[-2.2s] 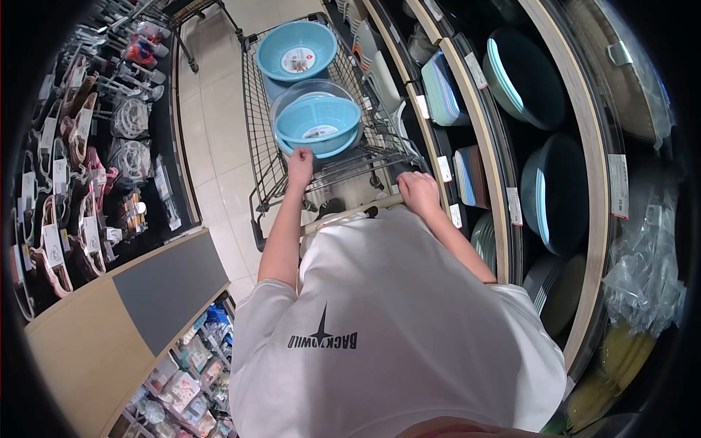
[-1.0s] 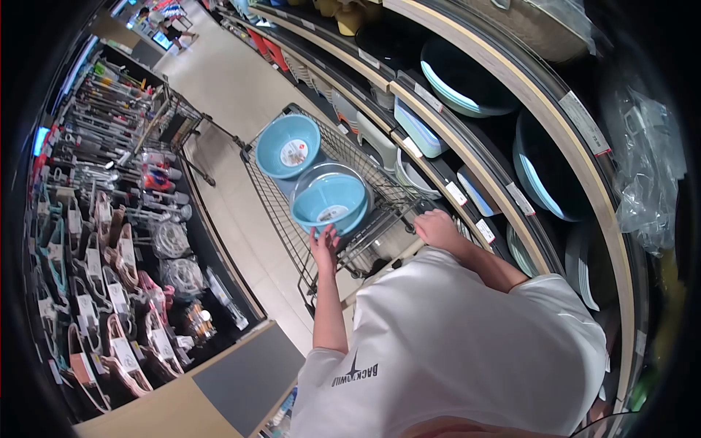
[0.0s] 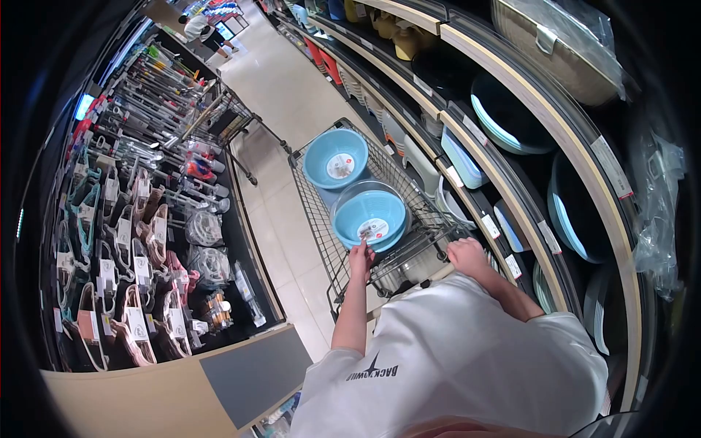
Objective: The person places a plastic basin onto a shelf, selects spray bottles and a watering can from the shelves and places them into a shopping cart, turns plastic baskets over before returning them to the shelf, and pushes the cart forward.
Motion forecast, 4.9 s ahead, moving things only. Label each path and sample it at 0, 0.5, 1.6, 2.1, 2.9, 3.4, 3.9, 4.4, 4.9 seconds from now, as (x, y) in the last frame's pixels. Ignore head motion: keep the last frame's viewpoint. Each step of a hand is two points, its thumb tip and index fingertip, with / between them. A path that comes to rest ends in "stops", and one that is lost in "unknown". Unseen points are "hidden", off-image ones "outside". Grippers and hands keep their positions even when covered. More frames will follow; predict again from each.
light blue plastic basin: (369, 220) (369, 219) (399, 198) (486, 116) (502, 117) (512, 118) stops
wire shopping cart: (370, 219) (370, 219) (370, 219) (370, 219) (368, 222) (347, 219) (321, 207) (313, 182) (316, 144)
left hand: (363, 240)/(365, 245) (363, 239)/(365, 243) (383, 250)/(386, 248) (397, 258)/(393, 260) (396, 258)/(393, 260) (376, 260)/(373, 257) (301, 287)/(291, 282) (297, 261)/(290, 258) (292, 217)/(292, 218)
right hand: (450, 253)/(454, 254) (449, 252)/(453, 253) (443, 221)/(437, 225) (527, 164)/(517, 162) (536, 137)/(520, 135) (457, 182)/(453, 187) (406, 230)/(410, 230) (400, 199)/(403, 199) (388, 156)/(390, 156)

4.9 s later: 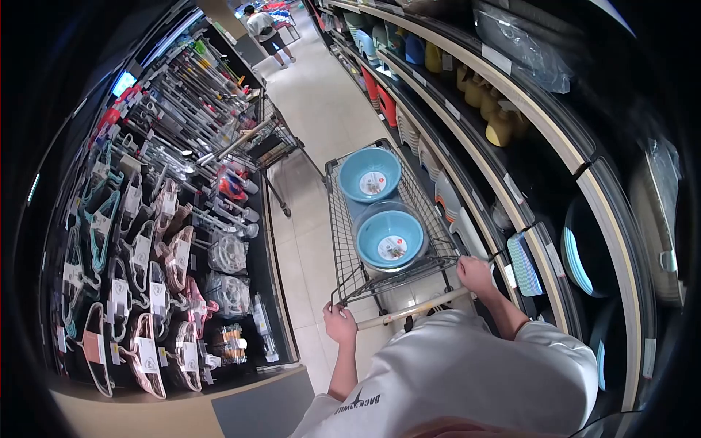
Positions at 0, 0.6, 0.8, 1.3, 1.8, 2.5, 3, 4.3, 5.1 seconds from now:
wire shopping cart: (388, 241) (385, 205) (382, 195) (382, 188) (384, 187) (388, 185) (389, 170) stops
yellow spray bottle: (501, 129) (501, 129) (501, 129) (501, 129) (505, 134) (465, 113) (397, 173) (388, 173) (391, 188)
left hand: (343, 310)/(343, 309) (341, 268)/(340, 268) (346, 256)/(345, 254) (351, 243)/(353, 240) (354, 239)/(356, 238) (357, 230)/(360, 227) (395, 203)/(378, 177) (382, 184)/(388, 183) (389, 208)/(374, 183)
right hand: (460, 266)/(463, 267) (450, 226)/(453, 226) (450, 215)/(452, 217) (502, 114)/(512, 114) (515, 117)/(530, 110) (472, 114)/(475, 107) (413, 140)/(414, 134) (411, 137)/(404, 141) (412, 156)/(414, 166)

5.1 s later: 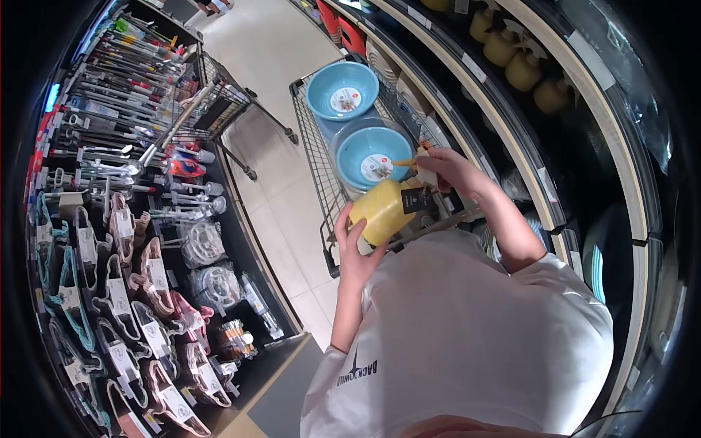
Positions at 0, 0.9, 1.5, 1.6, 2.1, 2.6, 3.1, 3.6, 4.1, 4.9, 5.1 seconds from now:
yellow spray bottle: (386, 208) (379, 138) stops
yellow spray bottle: (552, 95) (552, 95) (550, 95) (549, 95) (548, 95) (547, 98) (549, 93) (516, 84) (418, 147) (387, 193) (386, 193)
left hand: (385, 238)/(363, 216) (375, 238)/(374, 235) (374, 237)/(374, 234) (373, 237)/(373, 235) (374, 236)/(374, 234) (373, 235)/(374, 234) (373, 234)/(374, 233) (375, 233)/(375, 232) (364, 206)/(379, 198) (369, 217)/(364, 195) (393, 226)/(343, 195)
right hand: (417, 158)/(419, 173) (442, 131)/(444, 125) (538, 73)/(555, 66) (544, 70)/(557, 67) (560, 69)/(570, 69) (560, 81)/(573, 79) (550, 103)/(557, 97) (535, 113)/(539, 93) (463, 153)/(456, 131) (441, 139)/(424, 125) (436, 141)/(420, 139)

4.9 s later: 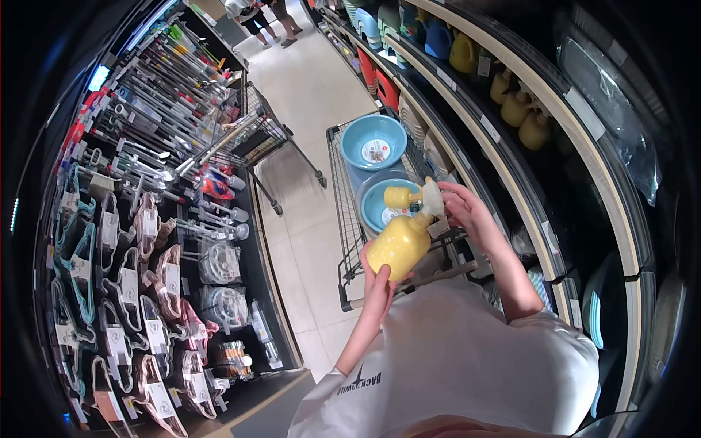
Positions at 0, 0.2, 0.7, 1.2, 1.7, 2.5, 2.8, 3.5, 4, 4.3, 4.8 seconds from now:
yellow spray bottle: (401, 244) (400, 244) (413, 246) (410, 244) (404, 237) (390, 246) (381, 208) (386, 216) (389, 215) stops
left hand: (383, 262)/(382, 244) (402, 271)/(365, 240) (378, 270)/(399, 248) (391, 273)/(383, 243) (408, 273)/(371, 237) (357, 251)/(377, 243) (368, 268)/(366, 263) (383, 279)/(383, 280) stops
right hand: (448, 202)/(437, 190) (445, 204)/(433, 201) (448, 206)/(440, 195) (447, 205)/(436, 195) (459, 184)/(432, 184) (419, 229)/(413, 212) (399, 202)/(401, 197) (382, 220)/(380, 216) (395, 220)/(391, 216) (406, 221)/(403, 217) (413, 219)/(409, 217)

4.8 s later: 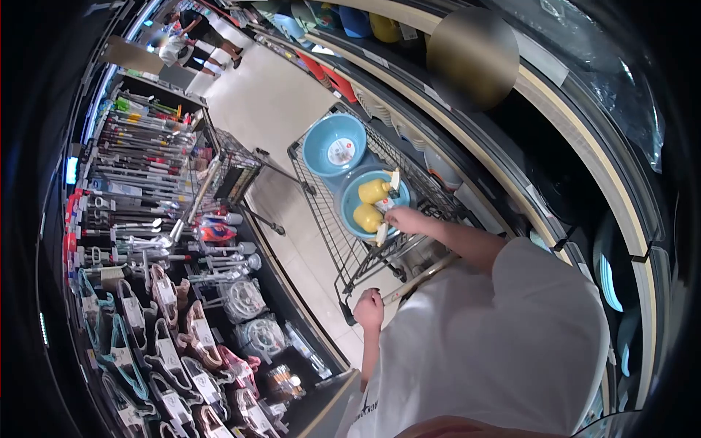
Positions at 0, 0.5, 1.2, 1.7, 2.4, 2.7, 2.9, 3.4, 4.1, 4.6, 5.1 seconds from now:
wire shopping cart: (372, 210) (376, 210) (360, 201) (332, 176) (328, 156) (325, 146) stops
yellow spray bottle: (369, 218) (335, 167) stops
clear spray bottle with green trigger: hidden hidden hidden hidden hidden hidden hidden hidden (254, 67) (236, 96) (241, 97)
left hand: (374, 291)/(377, 291) (374, 293)/(375, 292) (354, 276)/(356, 277) (318, 237)/(322, 240) (310, 205)/(313, 207) (311, 198)/(313, 203) (309, 193)/(310, 204) (326, 125)/(327, 126) (289, 101)/(285, 99) (261, 126)/(265, 126) (264, 132)/(281, 125)
right hand: (390, 221)/(387, 220) (446, 212)/(444, 213) (424, 209)/(421, 208) (381, 173)/(382, 173) (371, 146)/(372, 147) (362, 117)/(360, 117) (371, 38)/(373, 36) (396, 10)/(407, 4) (317, 68)/(316, 64) (291, 81)/(292, 81) (296, 77)/(296, 78)

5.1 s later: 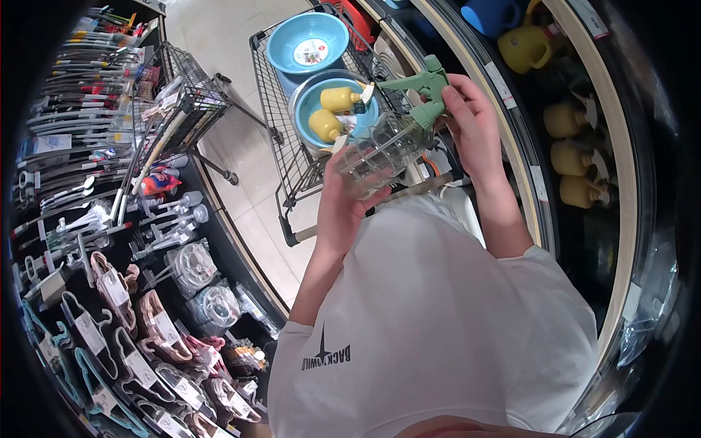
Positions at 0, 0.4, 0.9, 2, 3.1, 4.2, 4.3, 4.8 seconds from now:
clear spray bottle with green trigger: (389, 148) (392, 145) (367, 145) (359, 119) (371, 123) stops
left hand: (331, 168)/(351, 143) (337, 165)/(356, 145) (346, 179)/(321, 143) (327, 195)/(323, 180) (385, 165)/(391, 155) (385, 176)/(342, 131) (384, 182)/(330, 137) (388, 191)/(343, 143)
right hand: (445, 90)/(431, 80) (449, 88)/(435, 78) (449, 75)/(420, 82) (372, 122)/(376, 118) (577, 76)/(585, 76) (491, 120)/(491, 94) (485, 109)/(482, 92) (480, 105)/(457, 119)

